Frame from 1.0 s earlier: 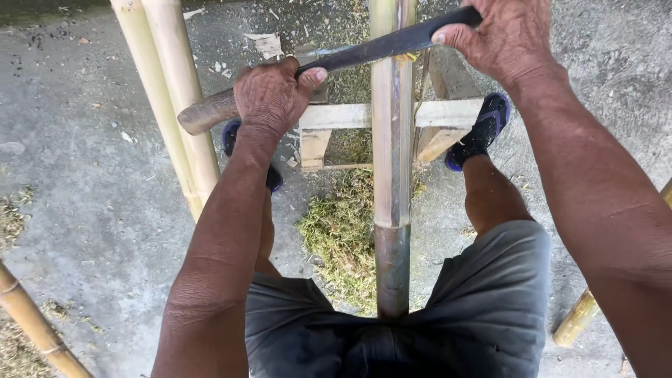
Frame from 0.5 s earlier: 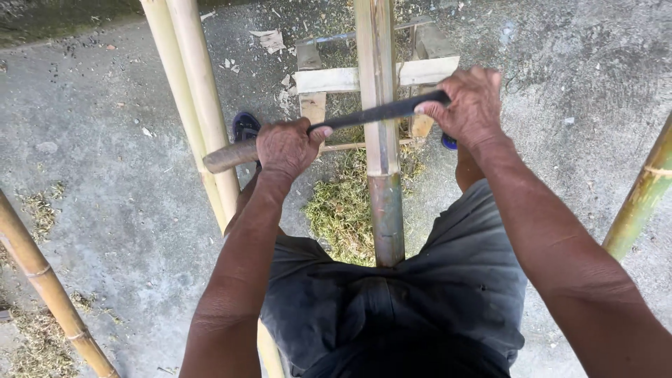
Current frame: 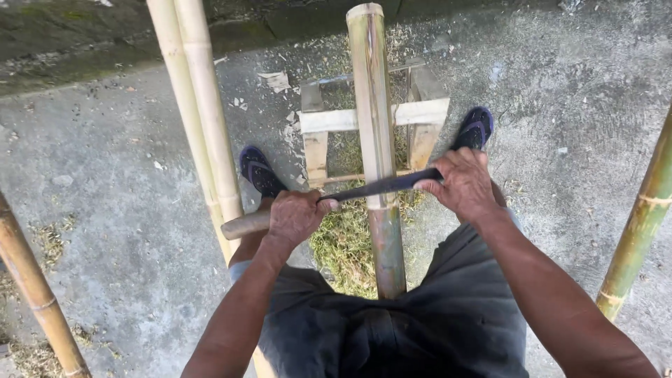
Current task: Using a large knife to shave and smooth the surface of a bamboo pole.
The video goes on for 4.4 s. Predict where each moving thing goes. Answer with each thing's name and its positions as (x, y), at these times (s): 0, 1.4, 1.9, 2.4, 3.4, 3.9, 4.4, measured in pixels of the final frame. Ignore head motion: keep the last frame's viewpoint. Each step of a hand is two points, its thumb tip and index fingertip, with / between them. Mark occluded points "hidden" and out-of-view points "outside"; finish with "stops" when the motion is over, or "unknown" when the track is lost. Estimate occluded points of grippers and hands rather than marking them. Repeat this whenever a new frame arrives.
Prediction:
machete with wooden handle: (338, 196) (323, 38) (325, 75) (323, 37) (333, 213) (253, 253) (261, 255)
left hand: (335, 199)/(314, 202) (324, 50)/(299, 62) (325, 72)/(301, 88) (324, 45)/(301, 54) (332, 222)/(310, 220) (257, 293)/(253, 306) (273, 288)/(271, 300)
right hand: (414, 186)/(431, 167) (402, 24)/(417, 31) (401, 59)/(425, 48) (397, 22)/(413, 22) (412, 211)/(432, 182) unknown

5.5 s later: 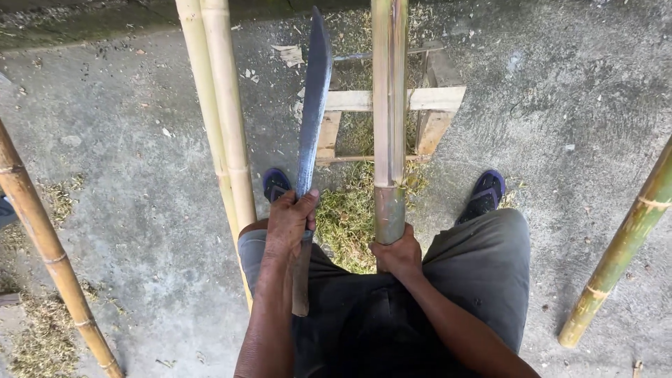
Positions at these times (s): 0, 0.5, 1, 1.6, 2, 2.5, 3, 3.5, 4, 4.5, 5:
machete with wooden handle: (307, 166) (325, 166) (335, 143) (331, 131) (322, 137) (344, 131) (348, 9) (350, 16) (350, 29) (352, 80) outside
partly shaved bamboo pole: (390, 136) (394, 128) (398, 132) (393, 128) (396, 126) (398, 121) stops
left hand: (317, 191)/(313, 204) (333, 191)/(329, 205) (339, 174)/(335, 190) (339, 164)/(338, 176) (328, 165)/(329, 181) (336, 150)/(327, 164) (344, 16)/(321, 33) (347, 21)/(323, 35) (348, 31)/(322, 49) (346, 82)/(322, 95) (343, 13)/(323, 29)
right hand: (372, 245)/(401, 225) (378, 245)/(407, 225) (376, 242)/(408, 221) (376, 236)/(405, 214) (378, 237)/(406, 216) (393, 207)/(429, 182) outside outside (437, 17)/(449, 3) (433, 64)/(455, 41) outside

